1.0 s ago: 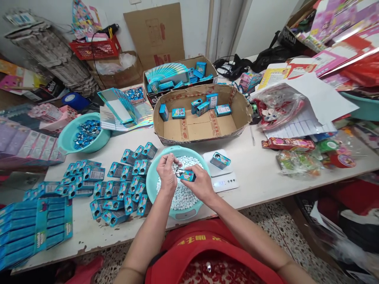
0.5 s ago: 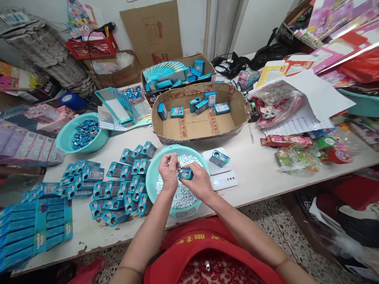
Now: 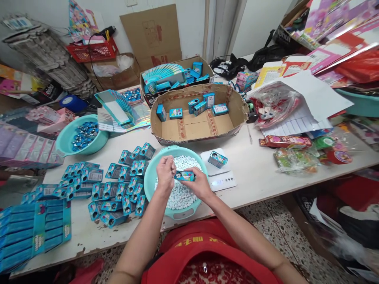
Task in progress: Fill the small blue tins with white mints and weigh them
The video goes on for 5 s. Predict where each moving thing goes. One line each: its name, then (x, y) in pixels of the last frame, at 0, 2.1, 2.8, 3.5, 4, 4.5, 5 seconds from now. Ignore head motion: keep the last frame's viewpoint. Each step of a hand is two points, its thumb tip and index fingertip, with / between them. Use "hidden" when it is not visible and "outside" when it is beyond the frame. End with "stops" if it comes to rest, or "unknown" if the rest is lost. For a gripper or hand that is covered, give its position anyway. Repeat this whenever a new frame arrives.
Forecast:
small blue tin: (185, 176) (221, 162) (106, 200) (82, 209) stops
small blue tin: (220, 109) (220, 109) (220, 109) (218, 109) (219, 121) (201, 167) (185, 178)
left hand: (174, 155)/(172, 160) (100, 207)/(88, 201) (100, 207)/(87, 204) unknown
right hand: (182, 180)/(184, 171) (238, 173)/(243, 169) (185, 161)/(189, 149) (221, 112)/(221, 104) (214, 120)/(218, 114) (197, 166)/(201, 161) (181, 180)/(181, 172)

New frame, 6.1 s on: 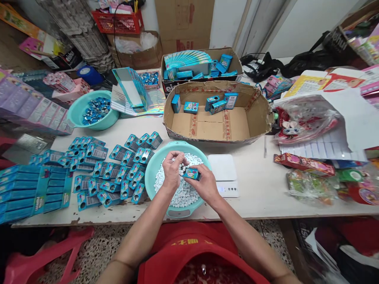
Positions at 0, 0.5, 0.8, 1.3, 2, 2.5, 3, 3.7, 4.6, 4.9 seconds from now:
small blue tin: (191, 174) (189, 173) (193, 172) (197, 172) (188, 177) (189, 175) (194, 174) (196, 170) (227, 163) (227, 164)
small blue tin: (218, 106) (218, 106) (218, 106) (218, 106) (218, 106) (218, 106) (218, 106) (218, 106) (222, 108) (235, 142)
left hand: (184, 153)/(182, 156) (183, 151)/(184, 156) (172, 148)/(174, 149) (179, 162)/(177, 169) (174, 151)/(173, 160) (176, 149)/(176, 157) (196, 157)/(193, 162) (177, 160)/(178, 161) (220, 109)/(218, 105) (226, 136)/(223, 133)
right hand: (186, 176)/(188, 168) (185, 174)/(187, 166) (189, 175)/(193, 166) (194, 175)/(198, 167) (183, 180)/(185, 171) (185, 178)/(186, 169) (190, 176)/(189, 168) (194, 175)/(196, 165) (231, 163)/(241, 152) (228, 149)/(223, 141)

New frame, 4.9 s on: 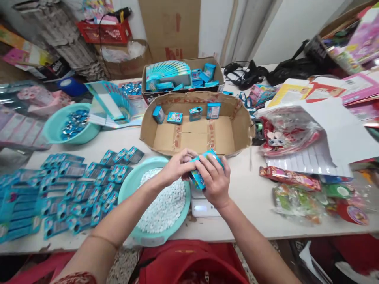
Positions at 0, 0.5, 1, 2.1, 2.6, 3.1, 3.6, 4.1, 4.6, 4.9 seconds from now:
small blue tin: (205, 168) (154, 238) (161, 209) (153, 209) (152, 208) (152, 207) (161, 207) (164, 208) (153, 208) (154, 206)
left hand: (194, 163)/(194, 157) (178, 188)/(177, 185) (148, 186)/(150, 190) (141, 182)/(144, 187) (140, 183)/(143, 187) (137, 185)/(145, 186) (155, 192)/(153, 189) (147, 186)/(149, 189) (137, 181)/(139, 184) (139, 180)/(141, 187)
right hand: (199, 175)/(193, 167) (147, 252)/(156, 229) (158, 211)/(165, 201) (152, 208)/(156, 199) (151, 209)/(154, 198) (149, 207)/(153, 197) (159, 209)/(165, 197) (162, 210)/(169, 199) (151, 208)/(156, 198) (152, 207)/(155, 197)

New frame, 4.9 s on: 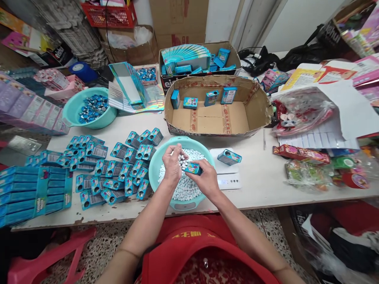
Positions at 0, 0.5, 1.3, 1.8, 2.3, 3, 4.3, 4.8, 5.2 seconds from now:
small blue tin: (229, 157) (229, 157) (229, 157) (229, 157) (229, 157) (229, 157) (60, 188) (75, 200) (75, 200)
small blue tin: (192, 168) (190, 167) (192, 169) (197, 169) (255, 181) (274, 185) (231, 161) (229, 158) (229, 158)
left hand: (181, 144)/(179, 152) (183, 144)/(182, 153) (183, 143)/(184, 151) (167, 143)/(171, 151) (179, 146)/(180, 154) (233, 129)/(228, 138) (55, 199)/(52, 203) unknown
right hand: (187, 172)/(189, 164) (186, 171)/(189, 162) (188, 173)/(191, 164) (194, 174)/(197, 164) (256, 181)/(260, 175) (277, 182)/(281, 179) (231, 161)/(241, 155) (252, 171)/(257, 169) (235, 166)/(244, 159)

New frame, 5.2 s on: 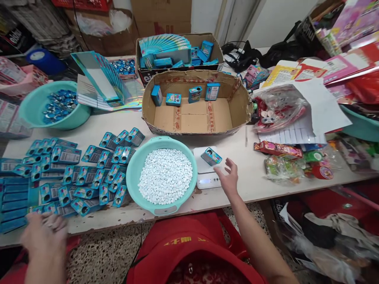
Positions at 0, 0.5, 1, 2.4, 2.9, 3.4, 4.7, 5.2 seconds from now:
small blue tin: (211, 157) (181, 163) (174, 159) (85, 152) (90, 157) stops
small blue tin: (195, 95) (195, 95) (195, 95) (191, 98) (196, 99) (194, 165) (171, 175) (171, 171)
right hand: (216, 165)/(225, 158) (181, 165)/(181, 158) (171, 163)/(171, 156) (187, 98)/(194, 93) (196, 95)/(204, 91) (200, 155)/(200, 153) (166, 176)/(168, 168) (167, 175)/(169, 166)

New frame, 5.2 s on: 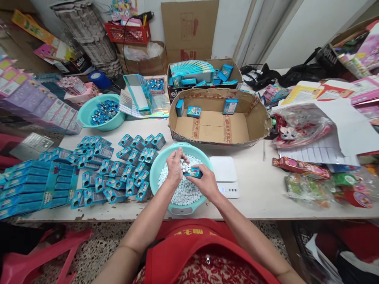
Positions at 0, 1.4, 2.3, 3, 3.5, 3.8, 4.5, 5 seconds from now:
small blue tin: (192, 173) (191, 166) (210, 168) (205, 173) (195, 175) (197, 176) (199, 169) (194, 168)
left hand: (182, 148)/(183, 158) (184, 151)/(187, 156) (184, 158)/(183, 160) (185, 158)/(185, 163) (185, 152)/(182, 155) (186, 149)/(186, 157) (176, 144)/(178, 154) (180, 147)/(184, 156)
right hand: (188, 176)/(190, 168) (186, 169)/(190, 162) (205, 171)/(210, 162) (200, 177)/(205, 169) (190, 178)/(193, 170) (192, 178)/(195, 170) (194, 174)/(198, 165) (189, 173)/(192, 163)

